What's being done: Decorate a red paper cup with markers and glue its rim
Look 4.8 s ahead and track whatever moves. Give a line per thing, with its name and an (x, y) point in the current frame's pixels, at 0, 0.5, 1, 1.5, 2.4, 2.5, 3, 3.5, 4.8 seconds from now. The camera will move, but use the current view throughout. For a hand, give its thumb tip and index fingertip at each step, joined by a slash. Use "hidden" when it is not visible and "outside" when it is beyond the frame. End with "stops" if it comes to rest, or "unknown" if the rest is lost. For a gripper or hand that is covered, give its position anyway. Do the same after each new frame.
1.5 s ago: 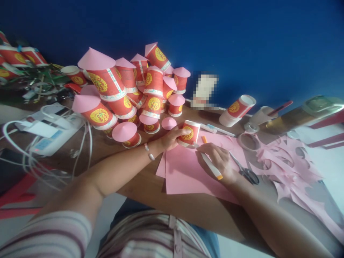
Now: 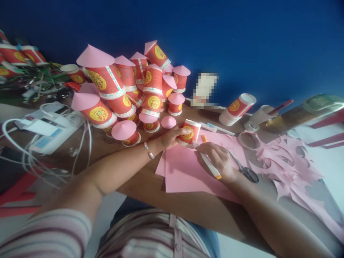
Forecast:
white marker with orange end: (210, 164) (209, 164) (208, 170) (207, 168) (208, 169) (208, 170) (206, 168) (205, 167) (201, 166)
left hand: (193, 130)/(189, 137) (192, 130)/(192, 134) (193, 129)/(191, 134) (193, 129)/(190, 134) (193, 129)/(189, 135) (193, 129)/(189, 135) (193, 130)/(193, 132) (193, 131)/(194, 132) (188, 125)/(189, 128)
right hand: (198, 150)/(196, 151) (200, 149)/(198, 152) (196, 154)/(195, 157) (196, 154)/(194, 156) (197, 154)/(196, 158) (197, 154)/(196, 159) (196, 154)/(194, 157) (195, 153)/(194, 155) (192, 156)/(189, 153)

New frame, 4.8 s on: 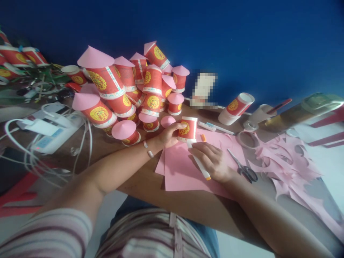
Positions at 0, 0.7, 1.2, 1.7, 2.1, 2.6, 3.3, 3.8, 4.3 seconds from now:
white marker with orange end: (200, 164) (199, 161) (198, 163) (210, 161) (209, 161) (211, 160) (212, 161) (208, 162) (211, 159)
right hand: (191, 155)/(188, 152) (193, 154)/(187, 152) (189, 160)/(186, 153) (197, 150)/(197, 149) (195, 152)/(194, 150) (197, 150)/(196, 150) (199, 150)/(197, 151) (196, 151)/(194, 151) (200, 149)/(197, 149)

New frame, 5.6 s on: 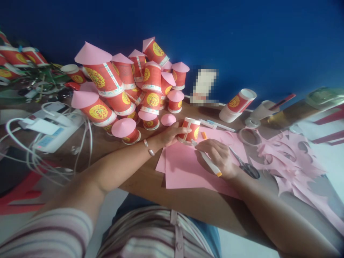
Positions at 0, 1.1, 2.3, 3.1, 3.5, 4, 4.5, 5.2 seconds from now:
red paper cup with gold emblem: (189, 131) (187, 128) (187, 129) (186, 130) (184, 128) (182, 128) (186, 135) (186, 146)
white marker with orange end: (210, 162) (206, 162) (201, 163) (202, 166) (199, 154) (201, 141) (206, 135) (208, 137)
left hand: (193, 130)/(194, 129) (189, 125)/(193, 125) (192, 127)/(193, 124) (190, 125)/(192, 125) (186, 122)/(191, 122) (187, 123)/(188, 118) (193, 133)/(195, 125) (191, 148)/(195, 134)
right hand: (197, 149)/(194, 150) (196, 150)/(194, 151) (191, 155)/(188, 152) (190, 157)/(187, 154) (195, 153)/(187, 147) (196, 143)/(191, 138) (205, 138)/(200, 132) (210, 136)/(204, 132)

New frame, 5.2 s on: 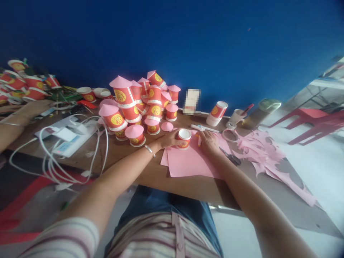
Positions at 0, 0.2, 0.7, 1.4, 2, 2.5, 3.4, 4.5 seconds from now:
white marker with orange end: (200, 138) (200, 139) (204, 137) (198, 128) (204, 130) (203, 127) (198, 130) (201, 131)
orange marker cap: (196, 134) (196, 134) (196, 134) (182, 123) (184, 128) (186, 129) (187, 130) (194, 130)
left hand: (187, 143)/(189, 134) (179, 126)/(186, 131) (184, 131)/(183, 130) (190, 125)/(188, 123) (188, 129)/(188, 130) (189, 130)/(189, 131) (187, 132)/(189, 129) (184, 129)/(186, 128)
right hand: (201, 138)/(196, 135) (201, 137)/(197, 134) (200, 135)/(199, 133) (192, 126)/(191, 124) (194, 126)/(195, 131) (194, 125)/(196, 129) (202, 130)/(203, 132) (217, 135)/(216, 136)

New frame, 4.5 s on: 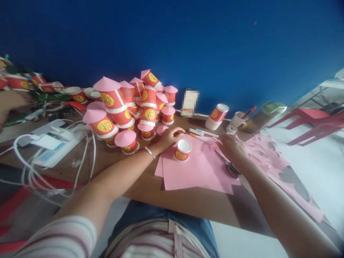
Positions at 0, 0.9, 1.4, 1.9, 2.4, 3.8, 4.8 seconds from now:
red paper cup with gold emblem: (182, 150) (182, 150) (182, 150) (182, 150) (184, 149) (179, 135) (178, 136)
white marker with teal end: (208, 133) (201, 130) (198, 135) (207, 125) (205, 127) (194, 139) (197, 153)
teal marker cap: hidden (188, 127) (186, 134) (188, 136) (188, 136) hidden hidden
left hand: (182, 134)/(184, 133) (184, 135)/(186, 126) (184, 134)/(185, 134) (185, 134)/(188, 129) (185, 157)/(190, 136) (182, 130)/(182, 134) (182, 131)/(185, 133)
right hand: (217, 140)/(216, 141) (207, 133)/(206, 133) (206, 136)/(204, 137) (209, 126)/(209, 126) (205, 128)/(208, 129) (191, 142)/(194, 149) (187, 151)/(187, 155)

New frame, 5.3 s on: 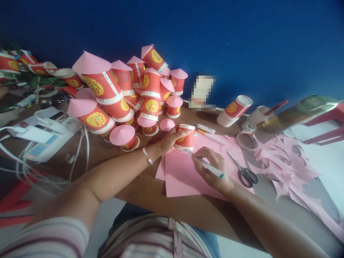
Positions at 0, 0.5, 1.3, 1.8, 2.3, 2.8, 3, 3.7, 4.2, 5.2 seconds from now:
white marker with teal end: (211, 168) (210, 167) (211, 165) (209, 166) (206, 165) (213, 166) (214, 169) (207, 168) (204, 169) (215, 148)
right hand: (193, 156)/(194, 160) (193, 156)/(194, 160) (197, 153)/(196, 159) (196, 157)/(196, 158) (194, 155)/(196, 159) (199, 155)/(197, 158) (196, 156)/(195, 160) (196, 158)/(193, 160) (195, 160)/(191, 163) (203, 144)/(204, 149)

